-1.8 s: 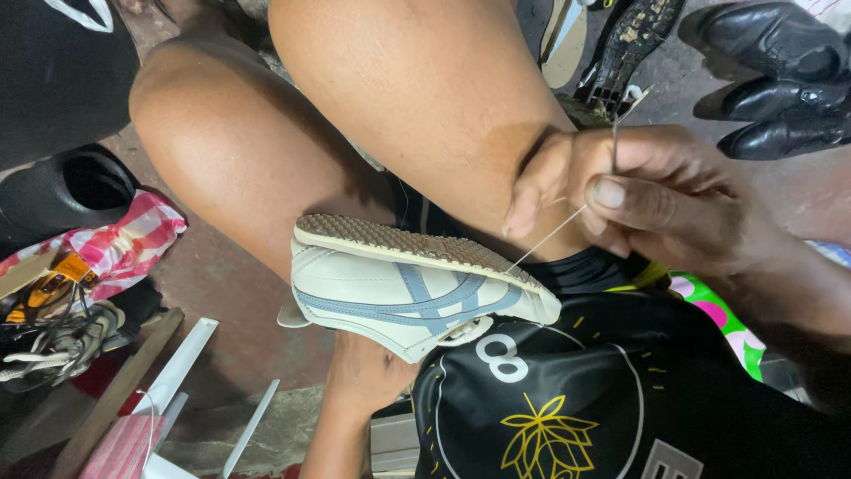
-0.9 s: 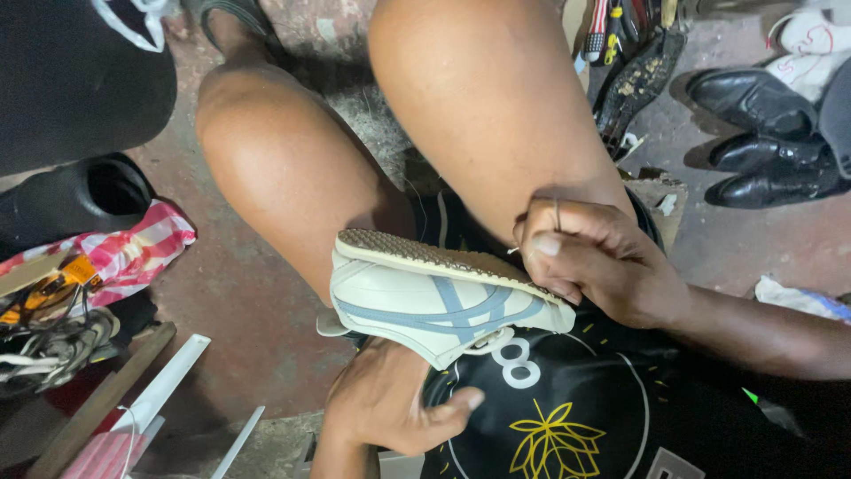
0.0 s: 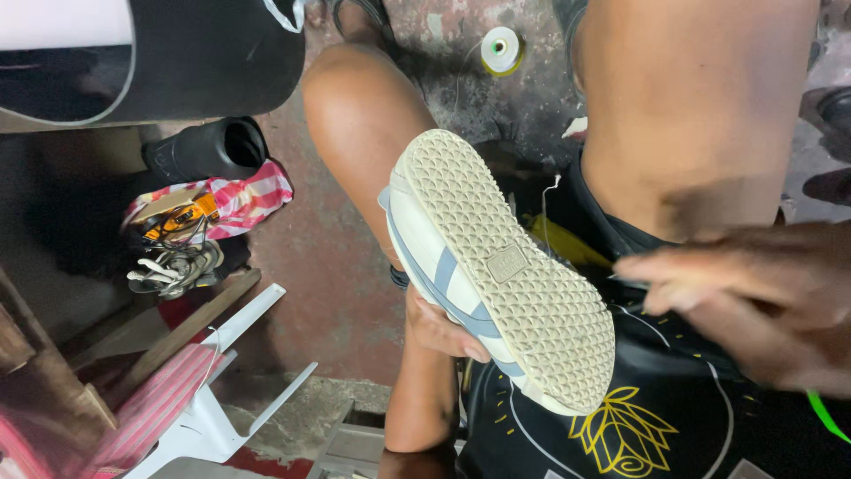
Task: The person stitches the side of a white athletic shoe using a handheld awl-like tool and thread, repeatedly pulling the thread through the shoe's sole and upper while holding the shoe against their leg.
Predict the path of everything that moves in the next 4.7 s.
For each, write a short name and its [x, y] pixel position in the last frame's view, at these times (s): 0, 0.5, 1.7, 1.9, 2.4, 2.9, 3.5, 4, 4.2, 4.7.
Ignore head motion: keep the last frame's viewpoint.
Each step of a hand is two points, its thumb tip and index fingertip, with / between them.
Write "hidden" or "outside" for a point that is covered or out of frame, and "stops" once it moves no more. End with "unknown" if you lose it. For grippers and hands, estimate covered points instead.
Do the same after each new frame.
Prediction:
white sneaker with blue stripes: [492, 273] [492, 251] [525, 217] [529, 217] [541, 217] [523, 190] [553, 215] [553, 204] [530, 202] [540, 230]
stitching awl with brass-colored handle: [633, 282] hidden hidden hidden hidden [712, 208] [712, 208] [712, 208] [712, 208] [647, 232]
white stitching thread: [547, 220] [547, 220] [547, 220] [547, 220] [547, 220] [553, 235] [562, 256] [424, 234] stops
left hand: [482, 355]/[480, 247] [501, 347]/[488, 238] [586, 278]/[566, 252] [588, 274]/[568, 254] [559, 304]/[544, 251] [450, 241]/[474, 255] [547, 264]/[530, 250] [525, 278]/[516, 268] [496, 237]/[507, 246] [540, 254]/[551, 243]
right hand: [685, 287]/[652, 264] [634, 357]/[580, 305] [648, 280]/[610, 239] [646, 287]/[609, 248] [657, 273]/[632, 255] [548, 308]/[529, 288] [598, 310]/[598, 303] [604, 311]/[596, 304] [574, 318]/[573, 311] [656, 268]/[656, 235]

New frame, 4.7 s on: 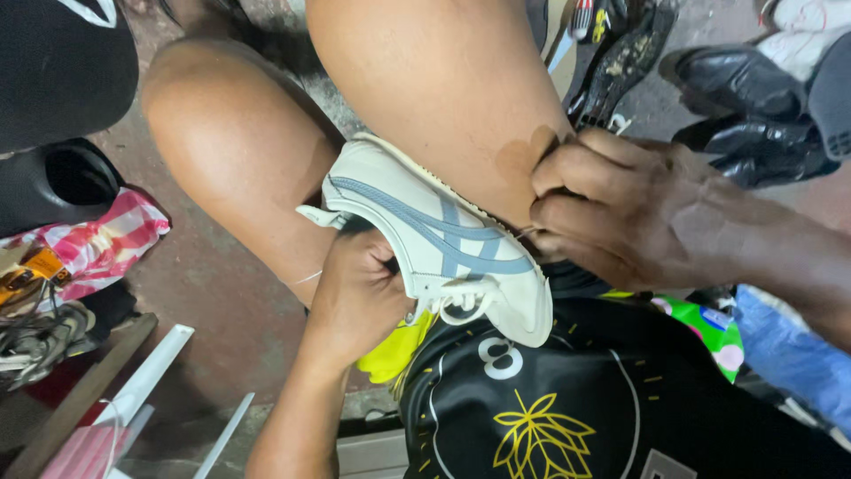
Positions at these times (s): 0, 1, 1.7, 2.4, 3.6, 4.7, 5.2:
white sneaker with blue stripes: [432, 239] [422, 244] [436, 249] [405, 219] [383, 224] [427, 256] [429, 250]
stitching awl with brass-colored handle: [527, 232] [505, 250] hidden hidden hidden [589, 246] [548, 247]
white stitching thread: [310, 277] [311, 280] [540, 224] [543, 263] [510, 325] [543, 268] [547, 243]
left hand: [438, 265]/[447, 250] [441, 272]/[428, 235] [439, 279]/[440, 261] [524, 253]/[523, 242] [514, 340]/[495, 219] [330, 277]/[341, 271] [400, 333]/[405, 295]
right hand: [550, 259]/[543, 224] [555, 267]/[512, 243] [574, 223]/[621, 200] [548, 290]/[538, 263] [501, 315]/[514, 290] [550, 301]/[515, 225] [513, 322]/[493, 231]

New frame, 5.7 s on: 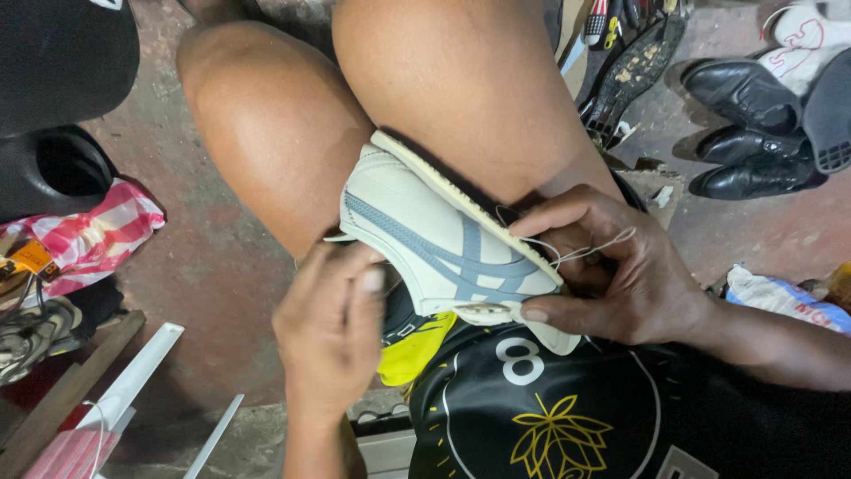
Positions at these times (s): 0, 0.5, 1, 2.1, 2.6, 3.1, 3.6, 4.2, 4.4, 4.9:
white sneaker with blue stripes: [449, 239] [454, 241] [455, 241] [429, 252] [443, 250] [435, 256] [429, 253] [426, 296] [415, 297] [414, 287]
stitching awl with brass-colored handle: [586, 247] [585, 248] [587, 252] hidden [684, 159] [569, 189] [575, 227] hidden hidden hidden
white stitching thread: [582, 250] [330, 251] [548, 247] [512, 263] [567, 238] [498, 270] [502, 282] hidden hidden hidden
left hand: [369, 274]/[365, 253] [219, 230]/[217, 233] [408, 263]/[411, 247] [409, 268]/[404, 277] [432, 290]/[445, 265] [447, 304]/[439, 280] [481, 328]/[462, 288] [427, 384]/[390, 272] [430, 382]/[388, 270] [439, 372]/[408, 275]
right hand: [529, 310]/[519, 231] [525, 297]/[518, 231] [530, 305]/[517, 231] [545, 259]/[528, 248] [640, 200]/[641, 229] [532, 223]/[550, 251] [542, 253]/[555, 279] [622, 305]/[584, 259] [587, 390]/[512, 345] [577, 382]/[507, 336]

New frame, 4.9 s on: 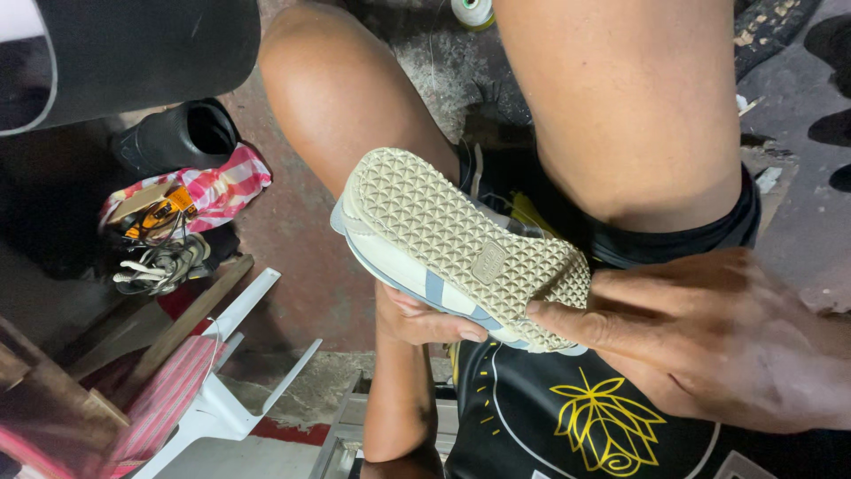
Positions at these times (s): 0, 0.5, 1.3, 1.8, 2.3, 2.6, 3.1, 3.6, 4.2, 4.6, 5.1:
white sneaker with blue stripes: [459, 253] [479, 210] [488, 200] [493, 200] [487, 183] [493, 201] [505, 197] [515, 208] [493, 214] [489, 218] [484, 210]
stitching awl with brass-colored handle: hidden hidden hidden hidden [646, 185] [646, 185] [646, 185] [610, 211] [583, 232] hidden hidden
white stitching thread: hidden [377, 207] [377, 207] [377, 207] [447, 263] [379, 248] [338, 255] [365, 241] [366, 226] stops
left hand: [476, 337]/[454, 241] [530, 296]/[516, 254] [562, 272]/[538, 232] [506, 283]/[500, 243] [381, 236]/[413, 251] [347, 256]/[348, 237] [464, 279]/[462, 275] [496, 227]/[521, 200] [507, 260]/[520, 241] stops
right hand: [620, 366]/[549, 309] [621, 290]/[571, 256] [632, 271]/[584, 232] [626, 238]/[600, 214] [539, 320]/[508, 299] [531, 307]/[520, 306] [561, 295]/[540, 299] [591, 254]/[576, 230] [633, 248]/[596, 230] [637, 269]/[580, 235] [635, 253]/[577, 220]

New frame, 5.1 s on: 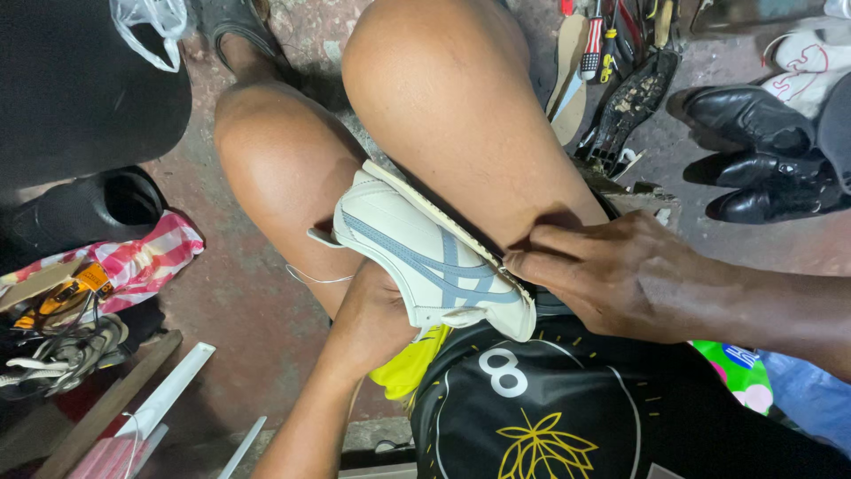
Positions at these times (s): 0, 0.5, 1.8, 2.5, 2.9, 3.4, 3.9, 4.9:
white sneaker with blue stripes: [428, 255] [431, 253] [411, 237] [384, 259] [389, 248] [388, 236] [427, 243] [437, 258]
stitching awl with brass-colored handle: hidden hidden hidden [569, 294] [568, 285] [567, 274] [566, 264] [560, 253]
white stitching thread: [319, 279] [324, 274] [553, 273] [517, 325] [498, 275] [515, 299] [535, 249] [494, 275]
left hand: [457, 298]/[461, 275] [451, 295]/[458, 270] [489, 287]/[495, 271] [479, 335]/[475, 268] [520, 337]/[463, 228] [528, 311]/[475, 206] [386, 276]/[390, 261] [372, 313]/[367, 295]
right hand: [563, 285]/[511, 259] [543, 280]/[514, 255] [529, 299]/[510, 270] [559, 332]/[564, 330] [531, 250]/[514, 225] [543, 300]/[512, 259] [531, 309]/[512, 231] [527, 291]/[510, 234]

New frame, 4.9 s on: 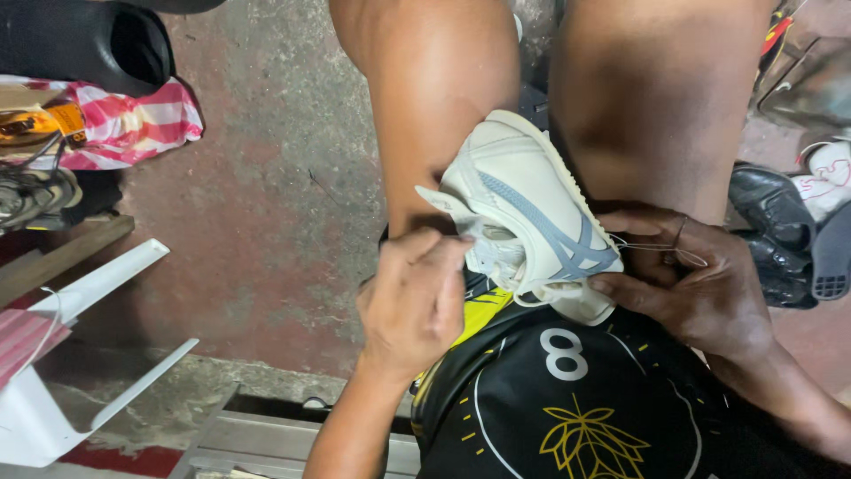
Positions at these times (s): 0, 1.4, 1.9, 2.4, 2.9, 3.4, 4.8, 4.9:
white sneaker with blue stripes: [529, 220] [455, 252] [468, 245] [475, 260] [455, 272] [450, 274] [479, 266] [486, 269]
stitching awl with brass-colored handle: [672, 254] [587, 255] [596, 240] [623, 280] hidden hidden [661, 213] [667, 215]
white stitching thread: [652, 247] [556, 262] [570, 247] [585, 284] [546, 283] [569, 290] [618, 274] hidden
left hand: [451, 253]/[461, 231] [339, 278]/[340, 298] [440, 283]/[438, 277] [485, 312]/[482, 269] [462, 322]/[462, 282] [459, 320]/[445, 283] [492, 378]/[497, 309] [553, 365]/[534, 303]
right hand: [596, 286]/[598, 222] [525, 290]/[531, 247] [545, 294]/[548, 244] [560, 327]/[564, 265] [638, 310]/[598, 222] [617, 283]/[620, 292] [649, 229]/[647, 262] [648, 233]/[642, 266]

